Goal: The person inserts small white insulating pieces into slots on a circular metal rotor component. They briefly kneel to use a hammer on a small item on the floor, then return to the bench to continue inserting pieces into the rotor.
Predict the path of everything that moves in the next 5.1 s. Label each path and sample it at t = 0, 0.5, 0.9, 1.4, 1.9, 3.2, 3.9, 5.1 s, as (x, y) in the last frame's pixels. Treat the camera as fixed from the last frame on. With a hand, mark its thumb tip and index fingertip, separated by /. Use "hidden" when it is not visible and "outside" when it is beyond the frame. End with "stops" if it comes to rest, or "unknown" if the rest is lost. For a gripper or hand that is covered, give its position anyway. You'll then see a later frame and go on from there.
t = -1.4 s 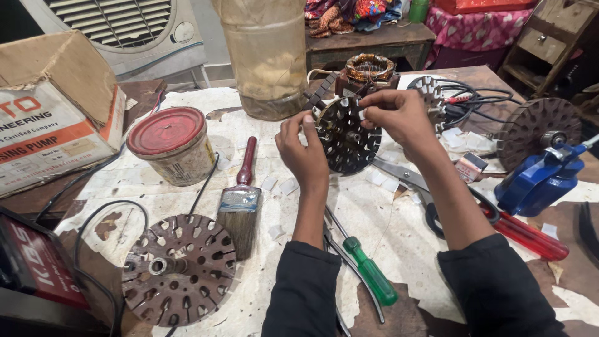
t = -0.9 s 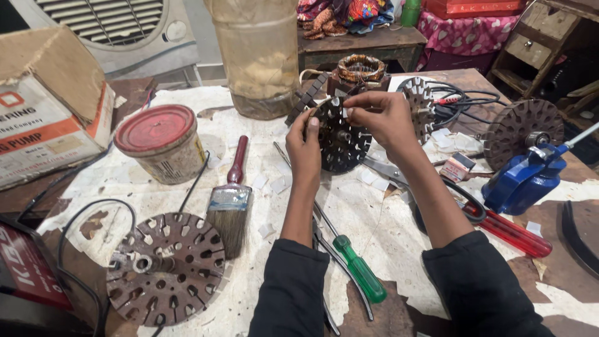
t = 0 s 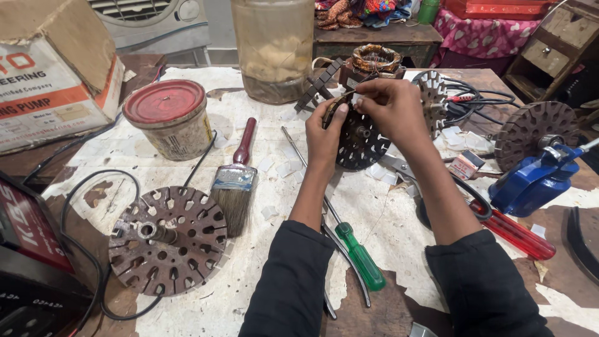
left hand: (345, 105)/(343, 99) (345, 105)/(346, 101) (325, 100)/(344, 103) (330, 102)/(346, 99) (337, 103)/(346, 99) (343, 103)/(345, 102) (342, 100)/(345, 106) (325, 102)/(342, 99)
right hand: (361, 103)/(359, 90) (357, 104)/(351, 94) (352, 104)/(346, 95) (354, 100)/(355, 90) (351, 103)/(349, 93) (354, 96)/(353, 98) stops

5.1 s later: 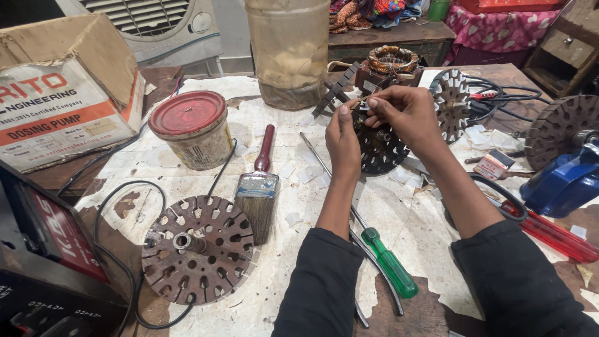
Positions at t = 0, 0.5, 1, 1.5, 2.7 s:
right hand: (373, 101)/(370, 102) (374, 101)/(372, 102) (370, 102)/(369, 103) (367, 114)/(371, 101) (363, 107)/(374, 98)

